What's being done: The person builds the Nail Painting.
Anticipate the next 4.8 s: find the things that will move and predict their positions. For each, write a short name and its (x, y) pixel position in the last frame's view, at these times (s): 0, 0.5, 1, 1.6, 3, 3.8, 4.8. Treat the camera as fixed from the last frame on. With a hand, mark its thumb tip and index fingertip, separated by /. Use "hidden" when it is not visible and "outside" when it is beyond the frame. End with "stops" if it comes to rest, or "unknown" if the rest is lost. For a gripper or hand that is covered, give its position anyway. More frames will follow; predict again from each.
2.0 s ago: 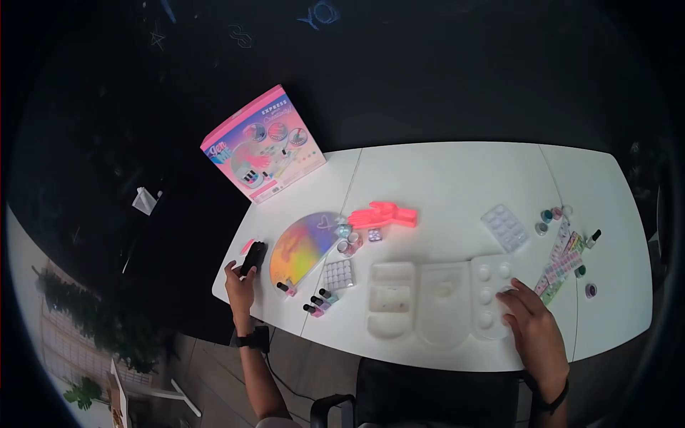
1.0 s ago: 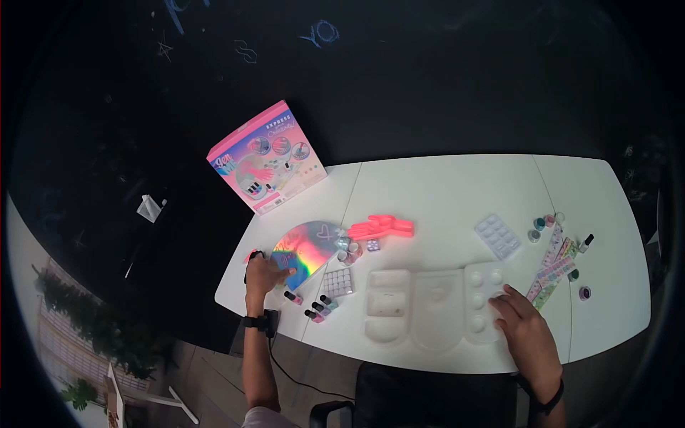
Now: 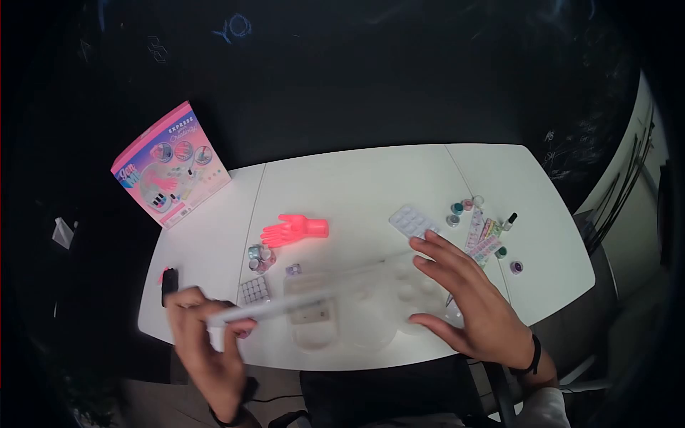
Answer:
iridescent semicircular backdrop panel: (316, 291) (364, 241) (346, 253) (346, 258) (339, 255) stops
pink mannequin hand: (295, 229) (295, 229) (295, 229) (295, 229) (321, 153) (419, 219) (346, 301)
left hand: (246, 319)/(225, 310) (345, 351)/(321, 325) (351, 363)/(354, 340) (351, 358)/(356, 340) (354, 363)/(345, 341) stops
right hand: (414, 314)/(412, 254) (398, 235)/(411, 226) (371, 243)/(370, 221) (368, 252)/(370, 235) (323, 173)/(321, 142) (411, 223)/(410, 166) (373, 313)/(341, 292)

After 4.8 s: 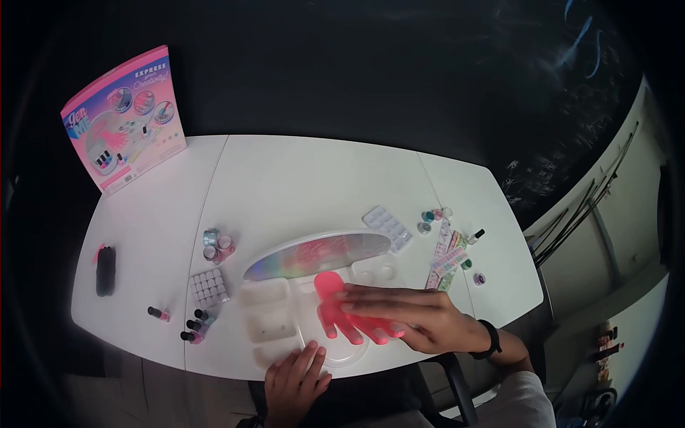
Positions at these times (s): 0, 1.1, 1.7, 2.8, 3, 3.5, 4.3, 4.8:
pink mannequin hand: (348, 310) (332, 310) stops
green glitter jar: (467, 264) (467, 264) (467, 264) (467, 264) (467, 264) (467, 264) (466, 264) (414, 279)
left hand: (325, 370)/(317, 349) (323, 372)/(307, 353) (317, 371)/(302, 353) (326, 372)/(316, 351) stops
right hand: (375, 322)/(346, 300) (359, 346)/(333, 327) (481, 274)/(484, 263) (377, 291)/(365, 278) (385, 289)/(364, 277) (381, 287)/(362, 273) (461, 269)/(469, 247) (418, 291)/(408, 274)

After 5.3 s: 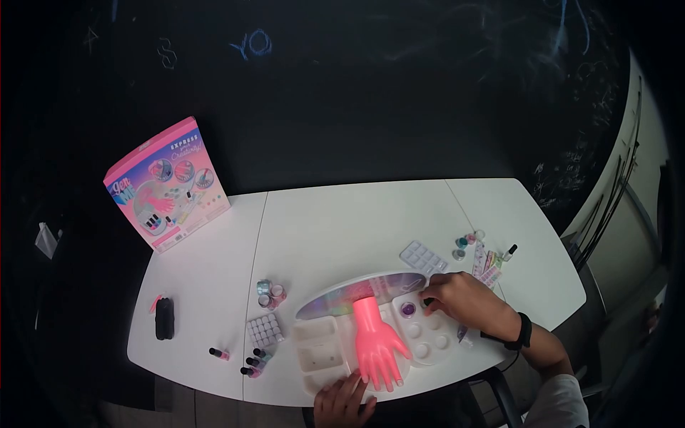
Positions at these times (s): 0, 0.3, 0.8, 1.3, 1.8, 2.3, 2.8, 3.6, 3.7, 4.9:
pink glitter jar: (470, 238) (470, 238) (470, 238) (469, 236) (434, 311) (419, 333) stops
teal glitter jar: (461, 242) (461, 242) (461, 242) (461, 242) (461, 242) (461, 242) (461, 242) (461, 242) (461, 242) (439, 322)
right hand: (429, 308)/(426, 296) (432, 310)/(421, 298) (448, 297)/(439, 290) (472, 241)/(468, 231) (442, 323)/(433, 310) (427, 333)/(424, 329) (427, 338)/(420, 325) (486, 243)/(479, 233) (476, 242)/(467, 232) (438, 331)/(448, 317)

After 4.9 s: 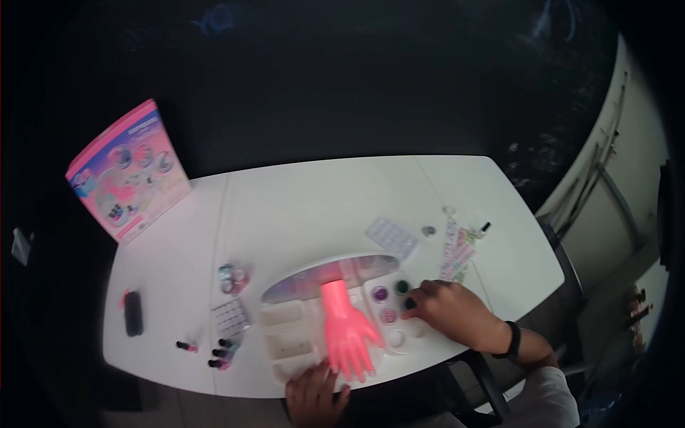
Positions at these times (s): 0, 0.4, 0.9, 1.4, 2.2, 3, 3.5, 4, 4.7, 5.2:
silver glitter jar: (428, 231) (428, 231) (428, 231) (436, 241) (397, 335) (403, 332) stops
white glitter jar: (448, 211) (448, 211) (448, 211) (448, 211) (448, 211) (444, 209) (448, 225) (428, 301) (420, 326) (427, 320)
right hand: (409, 314)/(419, 299) (408, 314)/(417, 298) (423, 304)/(421, 290) (439, 248)/(434, 238) (408, 343)/(400, 333) (451, 221)/(442, 205) (446, 229)/(445, 219) (435, 308)/(419, 290) (420, 340)/(420, 319) (429, 264)/(432, 252)

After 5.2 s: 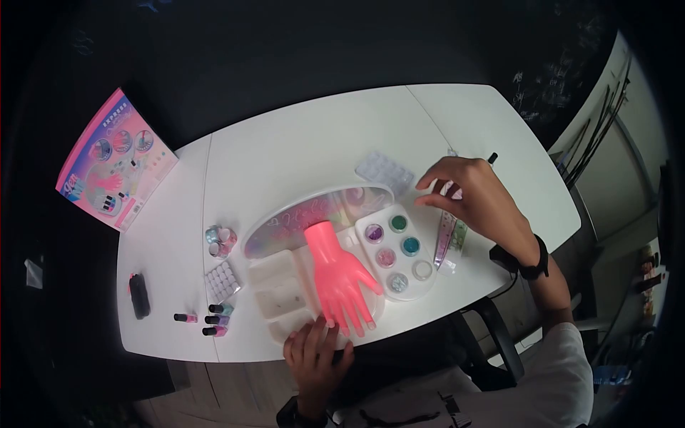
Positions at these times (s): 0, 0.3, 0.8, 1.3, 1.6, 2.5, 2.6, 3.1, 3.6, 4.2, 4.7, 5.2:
iridescent semicircular backdrop panel: (315, 215) (315, 215) (315, 215) (315, 215) (315, 215) (315, 215) (315, 215) (315, 215) (312, 217) (338, 215) stops
pink mannequin hand: (338, 276) (338, 276) (338, 276) (338, 276) (338, 276) (338, 276) (338, 276) (338, 276) (340, 279) (366, 278) stops
white compartment base tray: (338, 275) (338, 275) (338, 275) (338, 275) (338, 275) (338, 275) (338, 275) (338, 275) (340, 278) (362, 277) stops
purple glitter jar: (374, 232) (374, 232) (374, 232) (374, 232) (374, 232) (374, 232) (374, 232) (374, 232) (373, 233) (398, 233) stops
green glitter jar: (398, 223) (398, 223) (398, 223) (398, 223) (398, 223) (398, 223) (398, 223) (398, 223) (396, 222) (421, 224) stops
pink glitter jar: (385, 257) (385, 257) (385, 257) (385, 257) (385, 257) (385, 257) (385, 257) (385, 257) (385, 258) (410, 257) stops
silver glitter jar: (397, 281) (397, 281) (397, 281) (397, 281) (397, 281) (397, 281) (397, 281) (397, 281) (398, 282) (421, 280) stops
small clear nail tip tray: (223, 281) (223, 281) (223, 281) (228, 274) (224, 272) (260, 273) (261, 273) (268, 272) (275, 270) (293, 268) stops
pale blue patterned tape roll: (214, 249) (214, 249) (214, 249) (214, 249) (214, 249) (214, 249) (214, 249) (214, 249) (214, 249) (214, 249) (210, 256) (206, 262)
pink patterned tape rolls: (227, 240) (227, 240) (227, 240) (227, 240) (227, 240) (227, 240) (227, 240) (227, 240) (227, 240) (227, 240) (227, 240) (217, 253)
left hand: (347, 341)/(331, 322) (341, 354)/(331, 332) (231, 300)/(210, 282) (245, 286)/(204, 258) (243, 285)/(204, 260) (266, 277)/(265, 260) (261, 283)/(264, 263) (260, 278)/(263, 261) (265, 286)/(259, 265) (205, 259)/(198, 240) (217, 257)/(215, 242) (208, 268)/(209, 249)
right hand: (422, 202)/(426, 188) (419, 207)/(424, 193) (444, 242)/(447, 229) (452, 252)/(456, 237) (457, 254)/(460, 240) (440, 265)/(443, 251) (437, 269)/(440, 254) (432, 275)/(433, 258) (422, 304)/(394, 271) (442, 298)/(421, 269) stops

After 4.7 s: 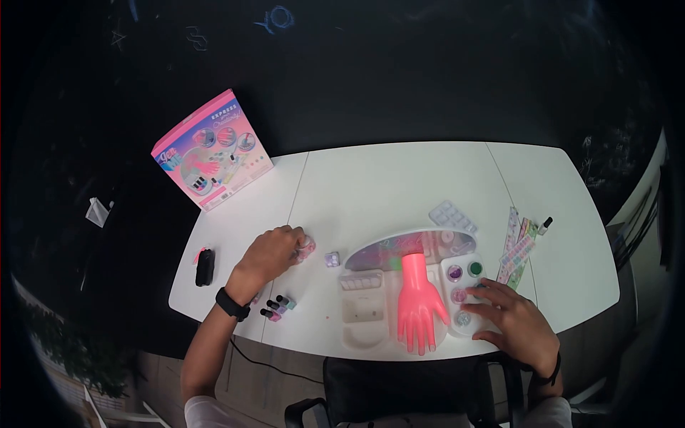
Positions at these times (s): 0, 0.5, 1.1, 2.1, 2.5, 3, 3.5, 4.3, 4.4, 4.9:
pale blue patterned tape roll: (289, 254) (284, 258) (300, 263) (368, 303) (366, 306) (366, 307) (363, 300) stops
pink patterned tape rolls: (306, 248) (296, 254) (314, 277) (416, 342) (421, 336) (418, 336) (418, 341) (418, 341) (416, 343) (421, 333)
left hand: (295, 257)/(298, 244) (284, 264)/(289, 248) (297, 276)/(309, 261) (352, 309)/(365, 292) (354, 315)/(361, 301) (351, 318)/(352, 303) (348, 312)/(346, 294) (401, 341)/(412, 317) stops
right hand: (476, 337)/(466, 307) (476, 337)/(467, 307) (474, 340)/(467, 307) (426, 345)/(415, 324) (433, 337)/(424, 315) (430, 339)/(420, 318) (429, 341)/(416, 325) (426, 340)/(420, 321) (426, 342)/(421, 322) (426, 345)/(419, 314)

